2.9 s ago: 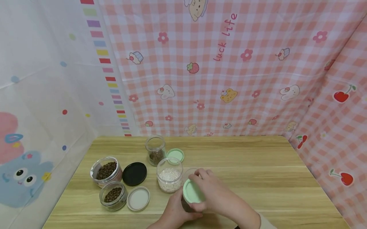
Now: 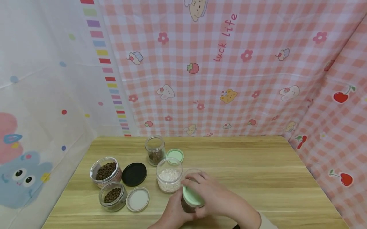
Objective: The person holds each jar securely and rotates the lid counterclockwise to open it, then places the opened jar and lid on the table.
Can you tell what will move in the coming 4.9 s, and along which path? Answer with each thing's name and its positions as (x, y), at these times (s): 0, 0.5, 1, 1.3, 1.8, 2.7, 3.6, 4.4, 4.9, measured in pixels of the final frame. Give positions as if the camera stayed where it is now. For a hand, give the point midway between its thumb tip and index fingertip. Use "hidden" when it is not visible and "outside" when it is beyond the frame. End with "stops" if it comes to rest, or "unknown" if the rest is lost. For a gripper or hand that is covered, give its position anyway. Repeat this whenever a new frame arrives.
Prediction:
tall clear jar of coffee beans: (191, 205) (191, 205) (191, 205) (191, 205) (192, 205) (191, 204) (192, 200) (195, 198) (195, 198)
mint green screw lid: (194, 195) (194, 194) (194, 194) (194, 194) (194, 195) (194, 192) (201, 190) (215, 191) (218, 200)
right hand: (186, 192) (186, 191) (184, 191) (188, 191) (188, 193) (188, 188) (198, 187) (212, 187) (215, 195)

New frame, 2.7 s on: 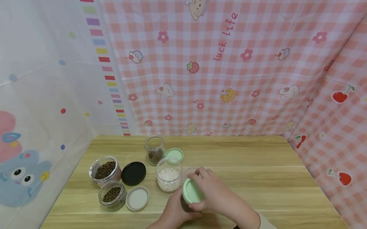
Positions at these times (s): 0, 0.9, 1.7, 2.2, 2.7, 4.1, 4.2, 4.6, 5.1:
tall clear jar of coffee beans: (190, 204) (192, 199) (195, 198) (195, 197) (195, 198) (224, 169) (224, 164) (224, 160) (224, 160)
mint green screw lid: (194, 191) (201, 189) (215, 190) (218, 199) (217, 204) (243, 178) (242, 175) (240, 171) (239, 170)
left hand: (197, 194) (197, 194) (196, 196) (196, 196) (196, 195) (219, 170) (219, 165) (220, 161) (220, 161)
right hand: (187, 188) (198, 186) (211, 186) (215, 194) (211, 201) (238, 175) (237, 172) (236, 168) (235, 168)

